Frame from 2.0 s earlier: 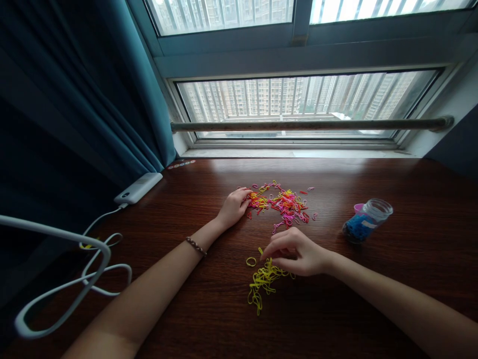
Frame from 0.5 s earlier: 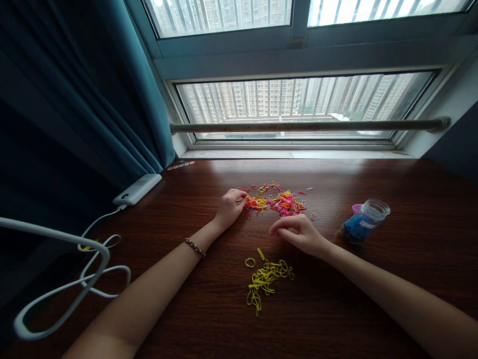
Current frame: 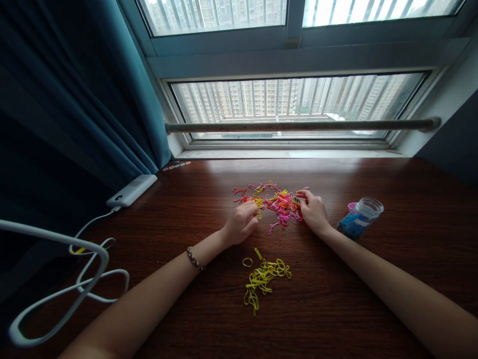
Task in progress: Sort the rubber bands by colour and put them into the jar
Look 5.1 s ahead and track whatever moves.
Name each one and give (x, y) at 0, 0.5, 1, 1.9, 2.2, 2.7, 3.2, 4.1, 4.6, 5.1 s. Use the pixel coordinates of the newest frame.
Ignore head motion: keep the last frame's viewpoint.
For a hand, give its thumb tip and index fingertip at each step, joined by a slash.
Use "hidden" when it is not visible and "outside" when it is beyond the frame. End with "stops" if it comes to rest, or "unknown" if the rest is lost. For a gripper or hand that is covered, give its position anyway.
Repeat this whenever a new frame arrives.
yellow rubber band: (258, 212) (277, 264) (277, 269) hidden hidden hidden hidden hidden hidden hidden
yellow rubber band: hidden (296, 202) (295, 203) (262, 249) hidden hidden hidden hidden hidden hidden
left hand: (258, 215)/(257, 224) (274, 266)/(265, 268) (279, 277)/(258, 267) (252, 205)/(251, 202) (244, 197)/(246, 200) (242, 196)/(242, 196) (240, 196)/(241, 189) (242, 196)/(241, 195) (239, 195)/(243, 188) (240, 195)/(242, 192)
right hand: (302, 200)/(296, 194) (298, 202)/(295, 198) (297, 203)/(296, 204) (266, 244)/(267, 243) (264, 251)/(265, 251) (266, 245)/(268, 248) (264, 247)/(266, 250) stops

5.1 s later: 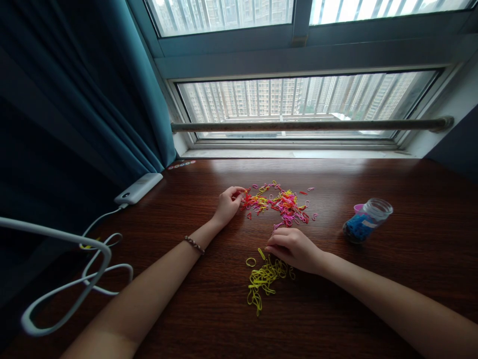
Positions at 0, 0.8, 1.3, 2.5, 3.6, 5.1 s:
yellow rubber band: (246, 194) (276, 236) (274, 270) hidden hidden hidden
left hand: (244, 194)/(246, 191) (277, 236)/(279, 237) (275, 271)/(278, 268) (261, 210)/(263, 210) (260, 206)/(261, 205) (263, 213)/(266, 215)
right hand: (268, 251)/(269, 253) (300, 198)/(297, 197) (307, 205)/(302, 199) (298, 202)/(295, 200) (272, 239)/(270, 242) (292, 208)/(288, 201)

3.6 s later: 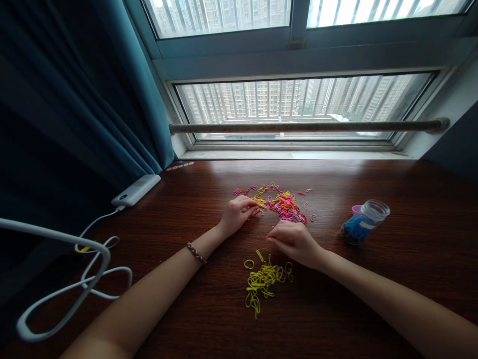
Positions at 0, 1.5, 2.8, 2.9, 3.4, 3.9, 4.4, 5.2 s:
yellow rubber band: hidden hidden (289, 203) (289, 203) (265, 234) hidden hidden hidden
left hand: (258, 208)/(260, 206) (262, 214)/(265, 216) (257, 208)/(263, 205) (257, 208)/(263, 205) (255, 205)/(259, 203) (276, 233)/(276, 232) (269, 220)/(274, 222) (255, 211)/(264, 209)
right hand: (270, 241)/(269, 244) (291, 209)/(287, 203) (293, 206)/(287, 202) (293, 206)/(287, 204) (273, 236)/(264, 236) (291, 207)/(287, 200) (278, 221)/(272, 208) (293, 207)/(289, 205)

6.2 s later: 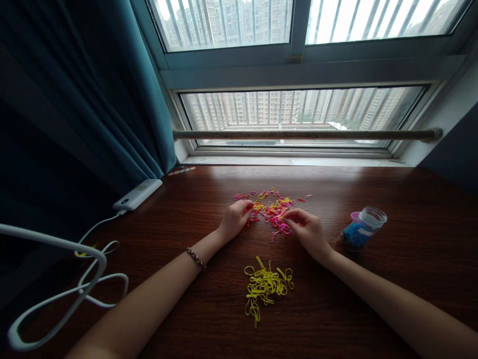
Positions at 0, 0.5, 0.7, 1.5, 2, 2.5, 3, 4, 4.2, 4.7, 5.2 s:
yellow rubber band: hidden hidden hidden hidden hidden (252, 205) (261, 210) (277, 260) stops
left hand: (252, 210)/(254, 207) (253, 206)/(254, 207) (262, 217)/(263, 217) (255, 211)/(256, 212) (254, 214)/(260, 210) (250, 209)/(254, 207) (260, 215)/(263, 213) (253, 209)/(257, 208) (251, 209)/(256, 208) (247, 207)/(251, 207) (246, 207)/(246, 208)
right hand: (285, 220)/(283, 219) (290, 215)/(284, 213) (296, 212)/(289, 208) (294, 211)/(286, 210) (276, 238)/(269, 244) (294, 211)/(287, 207) (298, 213)/(292, 211) (298, 213)/(292, 213) (298, 209)/(289, 205) (277, 241)/(268, 248) (276, 242)/(273, 253)

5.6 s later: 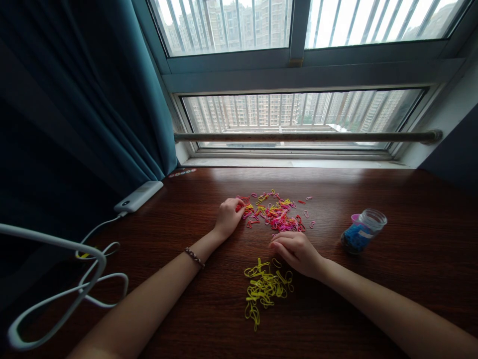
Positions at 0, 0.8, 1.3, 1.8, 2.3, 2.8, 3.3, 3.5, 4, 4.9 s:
yellow rubber band: hidden hidden hidden hidden hidden (290, 209) (263, 253) stops
left hand: (244, 207)/(245, 207) (247, 209)/(249, 208) (249, 210)/(252, 209) (247, 209)/(250, 208) (246, 210)/(245, 209) (247, 208)/(247, 207) (249, 205)/(248, 208) (265, 228)/(265, 231) (272, 243)/(275, 245) (249, 210)/(251, 210)
right hand: (274, 245)/(274, 256) (274, 245)/(272, 253) (298, 215)/(294, 208) (301, 215)/(294, 214) (301, 214)/(292, 211) (292, 213)/(289, 209) (288, 217)/(283, 217) (290, 217)/(284, 217) (295, 211)/(289, 208) (277, 239)/(273, 249)

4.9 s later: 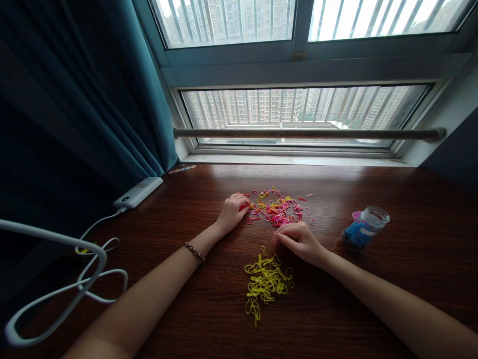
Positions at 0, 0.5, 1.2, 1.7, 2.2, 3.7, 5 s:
yellow rubber band: (250, 205) (248, 205) (266, 263) hidden hidden hidden hidden
left hand: (250, 207)/(252, 207) (249, 205)/(248, 205) (282, 268)/(283, 269) (245, 200)/(246, 200) (247, 203)/(247, 203) stops
right hand: (278, 236)/(274, 246) (284, 222)/(278, 231) (280, 222)/(274, 209) (294, 209)/(290, 207) (296, 209)/(293, 207) (293, 209)/(300, 211) (298, 205)/(291, 205)

